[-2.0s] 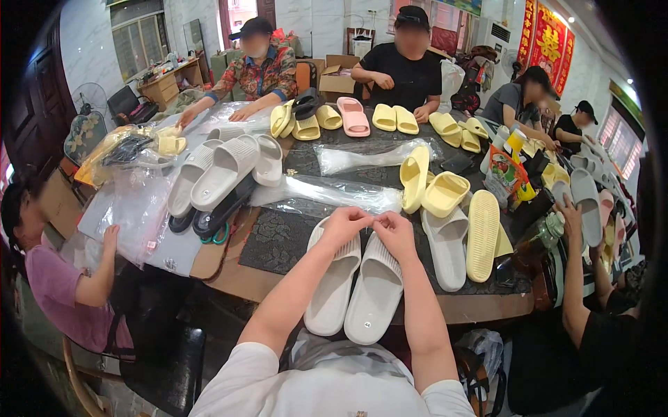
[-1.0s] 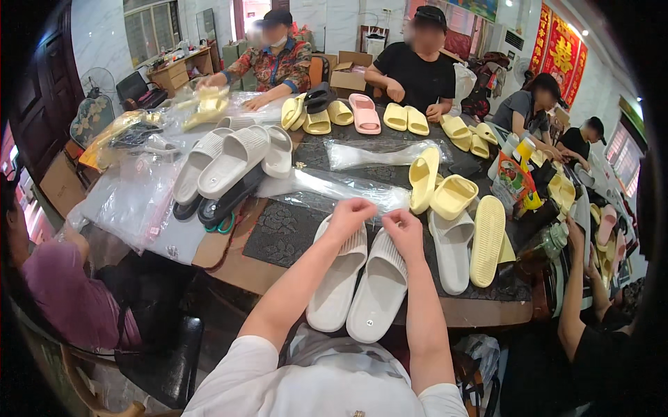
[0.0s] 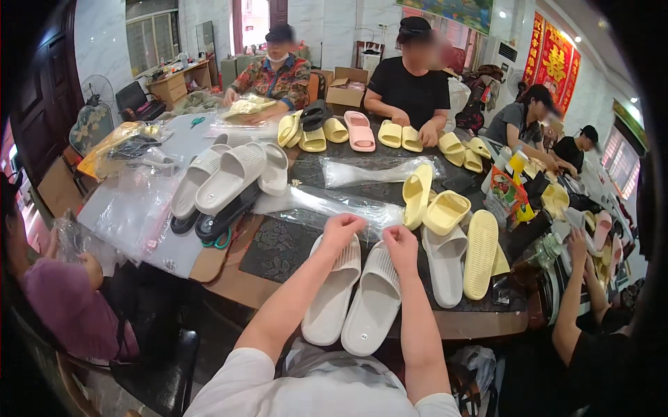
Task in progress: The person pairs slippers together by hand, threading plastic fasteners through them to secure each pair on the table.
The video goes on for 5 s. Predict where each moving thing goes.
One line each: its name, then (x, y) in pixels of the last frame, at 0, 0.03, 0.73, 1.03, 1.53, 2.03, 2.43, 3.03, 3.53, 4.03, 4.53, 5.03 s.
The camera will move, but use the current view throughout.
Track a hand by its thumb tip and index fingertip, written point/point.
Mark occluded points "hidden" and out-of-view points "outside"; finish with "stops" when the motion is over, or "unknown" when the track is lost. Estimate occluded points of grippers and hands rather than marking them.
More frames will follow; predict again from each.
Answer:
left hand: (367, 224)/(365, 227) (366, 223)/(364, 225) (363, 221)/(363, 222) (362, 224)/(362, 224) (363, 224)/(363, 224) (371, 233)/(370, 233) (369, 233)/(368, 233) (365, 222)/(365, 222) (367, 229)/(365, 230) (371, 234)/(367, 234) (367, 225)/(367, 227) (358, 212)/(357, 206)
right hand: (383, 234)/(384, 233) (385, 233)/(386, 232) (383, 235)/(382, 234) (384, 235)/(385, 235) (380, 236)/(381, 236) (377, 238)/(378, 237) (380, 236)/(381, 235) (382, 233)/(383, 233) (382, 234)/(382, 234) (385, 230)/(386, 231) (377, 236)/(378, 235) (383, 270)/(389, 268)

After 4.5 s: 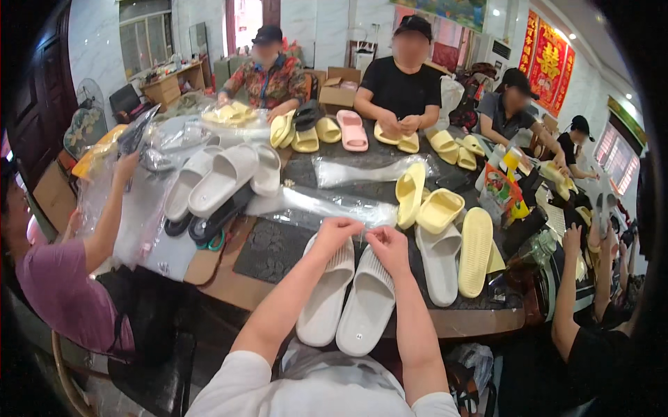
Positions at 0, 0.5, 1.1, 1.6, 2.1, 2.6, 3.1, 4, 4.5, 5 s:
light gray slipper: (325, 293) (325, 293) (325, 293) (341, 304) (479, 220) (491, 221) stops
light gray slipper with size sticker: (367, 301) (367, 301) (371, 295) (393, 300) (505, 236) (499, 260) stops
light gray slipper: (188, 181) (188, 181) (188, 181) (206, 178) (309, 258) (327, 284) stops
light gray slipper with size sticker: (223, 180) (223, 180) (226, 180) (238, 167) (332, 239) (373, 265) (380, 293) stops
thin clear plastic fastener: hidden hidden hidden hidden hidden hidden hidden (352, 233) (364, 227) (363, 225)
left hand: (361, 226)/(361, 228) (352, 213)/(351, 207) (215, 176)/(203, 161) (221, 172)/(214, 157) (295, 253)/(299, 228) (361, 282)/(350, 255) (335, 260)/(335, 245) (343, 214)/(345, 219) (360, 226)/(360, 225) (355, 221)/(355, 221)
right hand: (371, 237)/(372, 236) (377, 271)/(383, 269) (339, 287)/(362, 287) (368, 302)/(382, 304) (496, 211)/(503, 222) (390, 269)/(410, 246) (401, 286)/(405, 268) (363, 238)/(369, 233) (370, 232)/(370, 233) (373, 230)/(373, 230)

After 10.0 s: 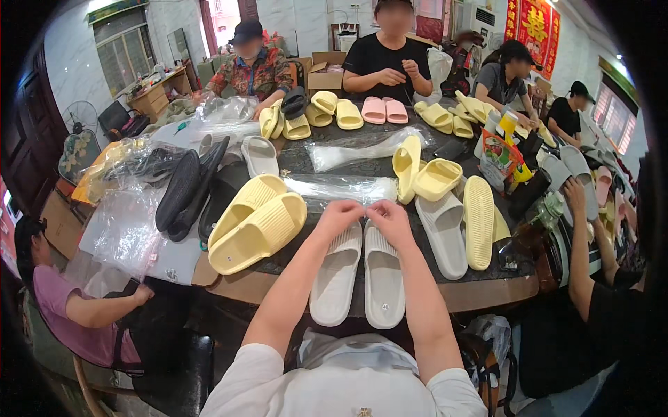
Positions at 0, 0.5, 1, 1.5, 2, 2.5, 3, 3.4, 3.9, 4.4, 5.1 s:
light gray slipper: (336, 272) (336, 272) (336, 272) (336, 272) (336, 272) (378, 264) (484, 197) stops
light gray slipper with size sticker: (383, 273) (383, 273) (383, 273) (383, 273) (386, 271) (430, 260) (504, 209) (505, 218) stops
yellow slipper with size sticker: (258, 232) (258, 232) (258, 232) (258, 232) (258, 232) (260, 233) (340, 251) (392, 266) (388, 263) (382, 270) (380, 266)
yellow slipper: (245, 207) (245, 207) (245, 207) (245, 207) (245, 207) (254, 201) (291, 254) (336, 263) (338, 266) (336, 275) (336, 268)
left hand: (361, 208)/(362, 210) (358, 204)/(358, 208) (361, 206)/(360, 209) (354, 200)/(355, 203) (305, 211)/(300, 186) (260, 233)/(254, 190) (328, 243)/(327, 228) (359, 266)/(351, 237) (347, 249)/(355, 231) (348, 270)/(358, 250) (354, 208)/(354, 205)
right hand: (373, 211)/(375, 208) (381, 205)/(381, 205) (375, 211)/(376, 210) (389, 201)/(393, 199) (358, 268)/(378, 264) (411, 255)/(421, 262) (491, 185)/(501, 186) (394, 236)/(399, 222) (389, 232)/(397, 222) (368, 238)/(382, 229) (364, 213)/(366, 206)

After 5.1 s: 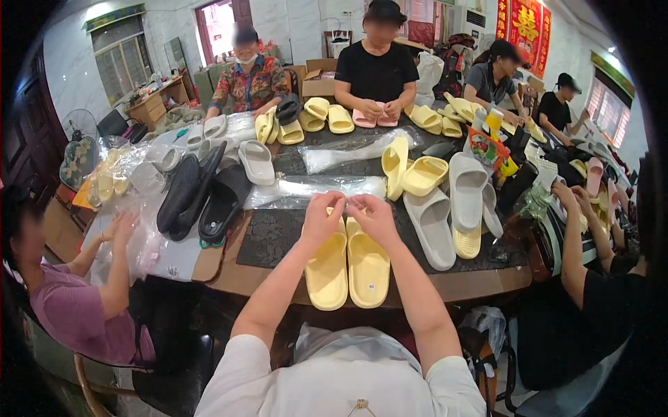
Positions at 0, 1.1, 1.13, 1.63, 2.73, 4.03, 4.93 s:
left hand: (342, 203)/(342, 200) (344, 211)/(344, 208) (344, 210)/(344, 207) (344, 216)/(344, 213) stops
right hand: (351, 207)/(353, 201) (357, 209)/(355, 208) (356, 209)/(355, 208) (354, 214)/(354, 215) (355, 211)/(354, 211) (354, 213)/(353, 213) (360, 209)/(358, 209)

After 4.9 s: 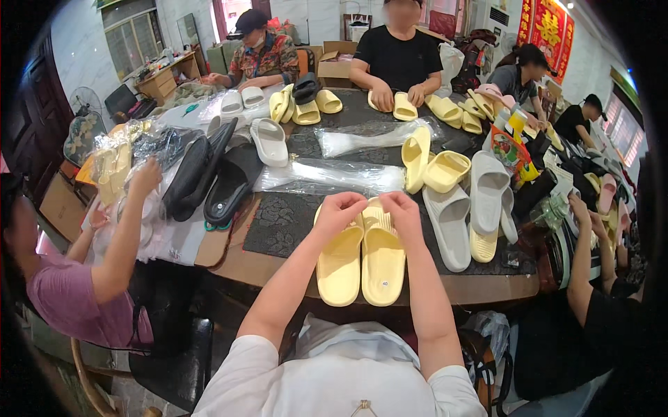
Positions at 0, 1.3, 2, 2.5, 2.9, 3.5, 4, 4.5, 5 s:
yellow slipper with size sticker: (383, 252) (383, 252) (382, 248) (397, 253) (496, 215) (495, 201) stops
yellow slipper: (338, 254) (338, 254) (337, 248) (349, 254) (463, 187) (460, 166) stops
black slipper: (187, 171) (187, 171) (175, 143) (238, 139) (342, 214) (346, 224) (339, 249) (339, 259) (339, 259)
black slipper with size sticker: (206, 170) (206, 170) (199, 171) (298, 157) (385, 220) (388, 261) stops
left hand: (365, 204)/(365, 204) (188, 182)/(177, 163) (174, 159)/(163, 146) (197, 134)/(206, 124) (290, 178)/(308, 180) (313, 194)/(327, 197) (314, 222)/(318, 224) (367, 205)/(351, 196) (369, 182)/(366, 183)
right hand: (379, 202)/(376, 201) (385, 258)/(390, 248) (357, 259)/(385, 250) (369, 251)/(387, 258) (486, 188)/(495, 205) (392, 247)/(404, 226) (405, 249)/(412, 232) (386, 186)/(390, 183) (375, 196)/(378, 194)

